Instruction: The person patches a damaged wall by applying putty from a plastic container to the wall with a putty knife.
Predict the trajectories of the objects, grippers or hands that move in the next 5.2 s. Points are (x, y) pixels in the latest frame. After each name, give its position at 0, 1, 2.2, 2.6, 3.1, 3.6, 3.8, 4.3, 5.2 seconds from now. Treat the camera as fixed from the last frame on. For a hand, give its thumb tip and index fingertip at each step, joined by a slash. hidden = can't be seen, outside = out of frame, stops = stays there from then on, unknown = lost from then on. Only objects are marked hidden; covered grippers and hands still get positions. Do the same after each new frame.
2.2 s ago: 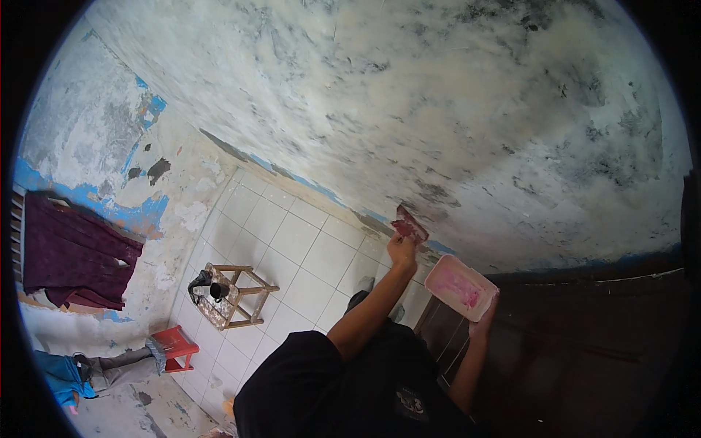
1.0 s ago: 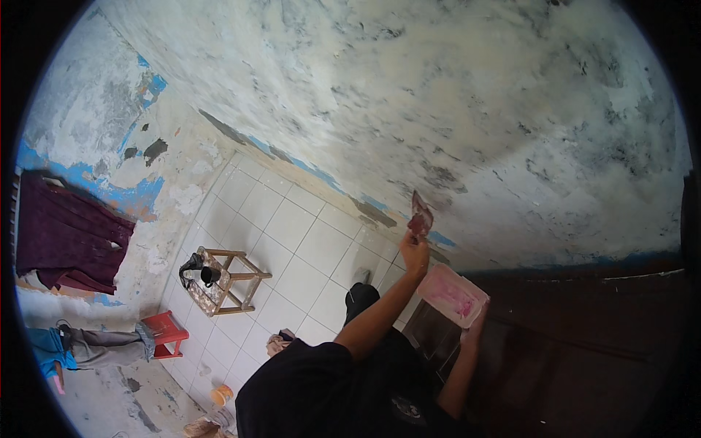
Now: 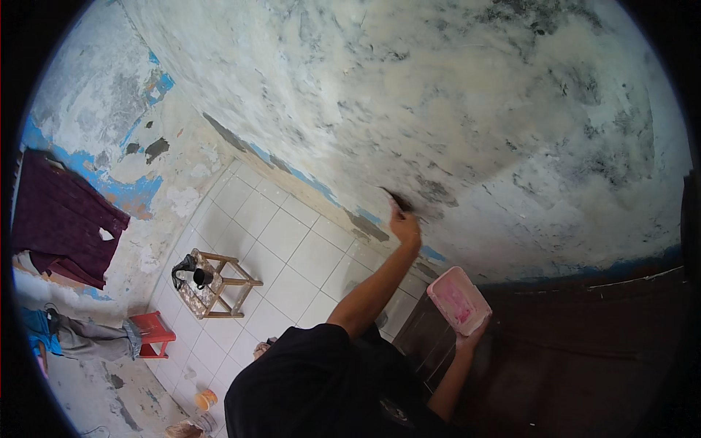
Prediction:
red putty knife: (395, 200) (384, 199) (383, 206) (415, 225) (431, 242) (390, 203) (410, 212) (401, 217) (412, 222)
pink plastic putty container: (459, 300) (462, 307) (465, 307) (469, 311) (471, 311) (469, 308) hidden hidden (465, 308)
left hand: (406, 213)/(398, 202) (383, 206)/(381, 196) (392, 213)/(397, 214) (417, 238)/(411, 226) (430, 261)/(428, 244) (396, 208)/(400, 208) (410, 227)/(413, 224) (415, 226)/(403, 215) (413, 233)/(414, 229)
right hand: (491, 315)/(480, 304) (491, 324)/(481, 314) (498, 327)/(491, 315) (499, 330)/(492, 318) (502, 329)/(495, 315) (500, 323)/(491, 310) unknown

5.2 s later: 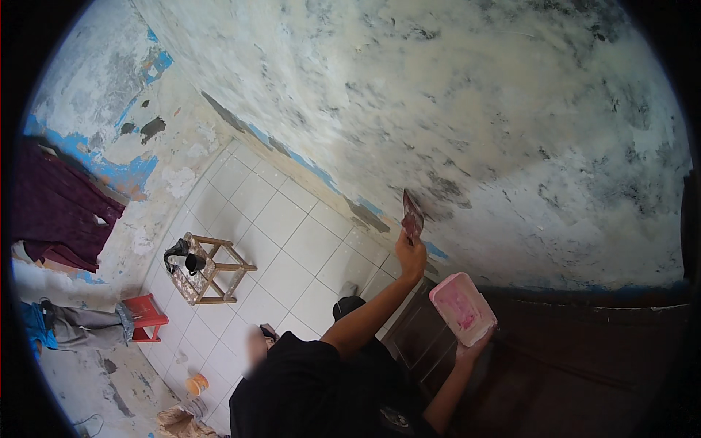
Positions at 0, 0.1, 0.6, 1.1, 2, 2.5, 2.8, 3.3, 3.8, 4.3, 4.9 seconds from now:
red putty knife: (412, 217) (400, 224) (425, 220) (385, 196) (458, 235) (419, 295) (404, 286) (376, 312) (353, 301) (365, 298) (412, 281)
pink plastic putty container: (462, 309) (462, 310) (465, 312) (466, 307) (476, 304) (420, 295) (396, 294) (370, 288) (350, 282) (364, 282) (424, 304)
left hand: (413, 230)/(414, 225) (403, 233)/(403, 226) (430, 241)/(420, 222) (393, 204)/(389, 196) (456, 259)/(455, 243) (400, 294)/(414, 285) (389, 289)/(411, 286) (361, 306)/(376, 308) (336, 292)/(351, 293) (345, 289)/(361, 294) (398, 280)/(408, 276)
right hand: (496, 329)/(488, 313) (495, 328)/(487, 312) (498, 329)/(490, 314) (499, 326)/(491, 311) (504, 323)/(494, 309) (458, 302)/(446, 290) (434, 297)/(422, 283) (417, 300)/(407, 284) (397, 298)/(391, 280) (404, 303)/(400, 288) (451, 322)/(445, 303)

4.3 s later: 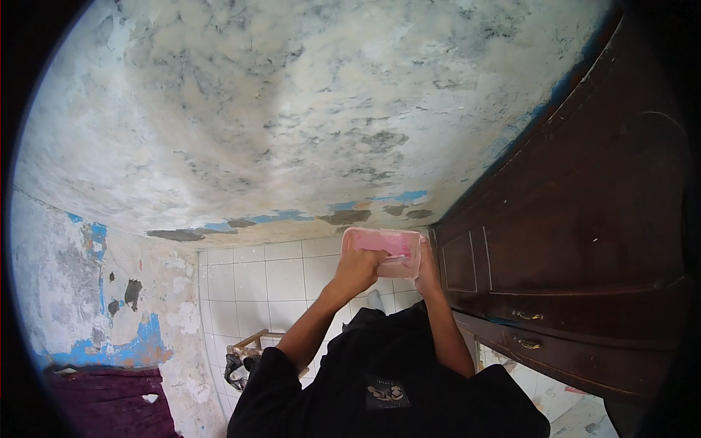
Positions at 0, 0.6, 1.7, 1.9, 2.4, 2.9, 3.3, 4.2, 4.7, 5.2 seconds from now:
red putty knife: (393, 257) (412, 217) (420, 133) (423, 135) (421, 146) (427, 184) (416, 132) (400, 145) (422, 192) (413, 155)
pink plastic putty container: (383, 252) (437, 230) (458, 249) (456, 246) (461, 257) (460, 264) (457, 262) (459, 267) (460, 263) (460, 261)
left hand: (375, 264)/(388, 257) (403, 225)/(407, 217) (429, 162)/(435, 142) (427, 153)/(434, 134) (426, 163)/(430, 150) (429, 195)/(434, 180) (425, 152)/(433, 136) (406, 157)/(412, 143) (413, 201)/(419, 189) (404, 157)/(402, 156)
right hand: (423, 239)/(411, 234) (466, 222)/(450, 216) (492, 248)/(480, 244) (491, 244)/(477, 240) (492, 255)/(481, 252) stops

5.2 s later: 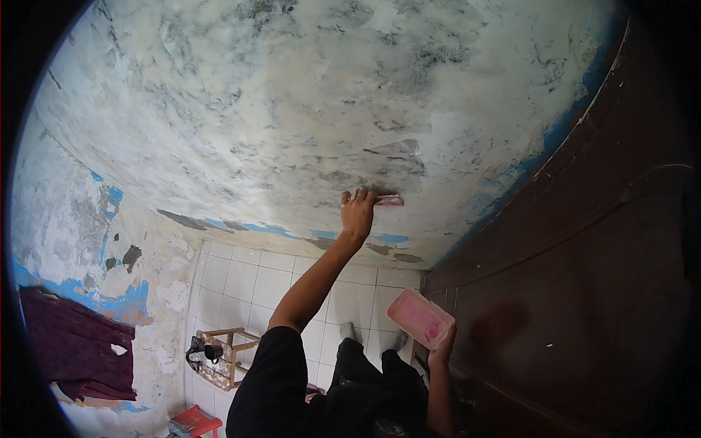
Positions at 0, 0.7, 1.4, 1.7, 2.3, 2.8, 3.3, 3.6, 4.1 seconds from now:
red putty knife: (384, 200) (387, 220) (361, 217) (372, 183) (374, 180) (353, 264) (368, 286) (367, 291) (357, 288)
pink plastic putty container: (421, 319) (418, 318) (420, 316) (422, 315) (409, 303) (386, 291) (366, 290) (365, 287) (353, 277)
left hand: (374, 201)/(372, 199) (380, 219)/(381, 219) (365, 220)/(363, 220) (357, 184)/(354, 184) (357, 183)/(356, 179) (347, 266)/(354, 262) (352, 284)/(363, 282) (348, 292)/(359, 290) (342, 283)/(352, 281)
right hand: (455, 325)/(446, 318) (454, 323)/(444, 314) (457, 324)/(448, 316) (458, 325)/(449, 317) (444, 314)/(435, 305) (424, 296)/(416, 286) (405, 286)/(401, 274) (406, 285)/(401, 272) (400, 274)/(394, 262)

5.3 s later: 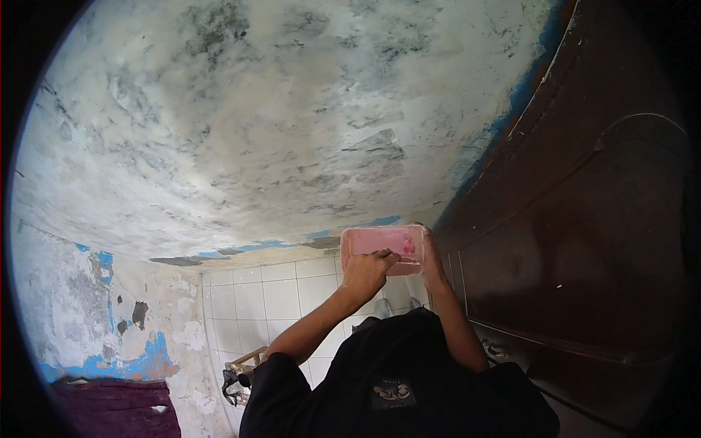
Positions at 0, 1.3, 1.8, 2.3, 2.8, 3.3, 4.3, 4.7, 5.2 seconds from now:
red putty knife: (401, 261) (395, 251) (404, 248) (392, 232) (406, 242) (401, 242) (395, 231) (393, 234) (385, 193)
pink plastic putty container: (383, 249) (396, 235) (392, 234) (394, 233) (388, 232) (387, 230) (392, 229) (391, 225) (407, 216)
left hand: (382, 265)/(393, 257) (377, 253)/(390, 246) (389, 248)/(398, 242) (381, 243)/(389, 236) (386, 247)/(400, 240) (381, 245)/(395, 240) (377, 238)/(389, 231) (376, 239)/(386, 228) (371, 200)/(376, 194)
right hand: (426, 232)/(411, 225) (439, 218)/(428, 208) (436, 216)/(424, 207) (439, 214)/(425, 206) (435, 215)/(422, 206) (435, 213)/(423, 203) (438, 211)/(425, 202) (439, 208)/(425, 201) (447, 201)/(434, 195)

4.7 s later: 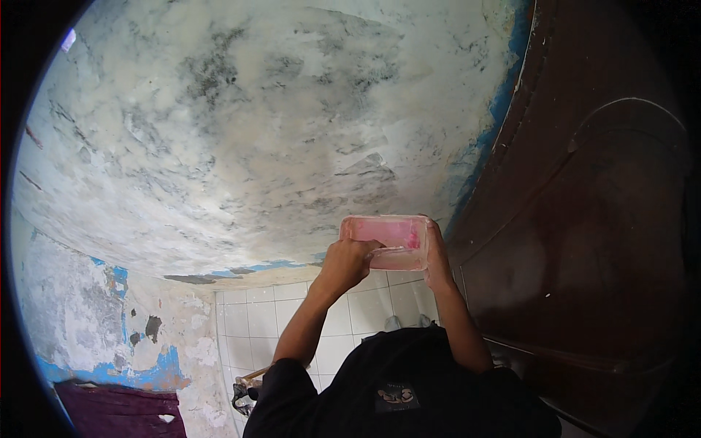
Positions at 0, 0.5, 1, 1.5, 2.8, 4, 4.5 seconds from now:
red putty knife: (386, 251) (375, 212) (368, 6) (431, 64) (454, 16) outside (380, 65)
pink plastic putty container: (386, 242) (400, 233) (397, 235) (399, 239) (399, 247) (408, 257) (399, 256)
left hand: (370, 255)/(379, 245) (363, 220)/(368, 214) (333, 55)/(351, 7) (423, 85)/(440, 55) (445, 62)/(463, 21) (381, 49)/outside (377, 104)/(389, 60)
right hand: (431, 224)/(418, 218) (438, 217)/(426, 212) (444, 226)/(433, 220) (442, 230)/(434, 225) (438, 236)/(431, 232) (447, 248)/(438, 243) (440, 245)/(432, 240)

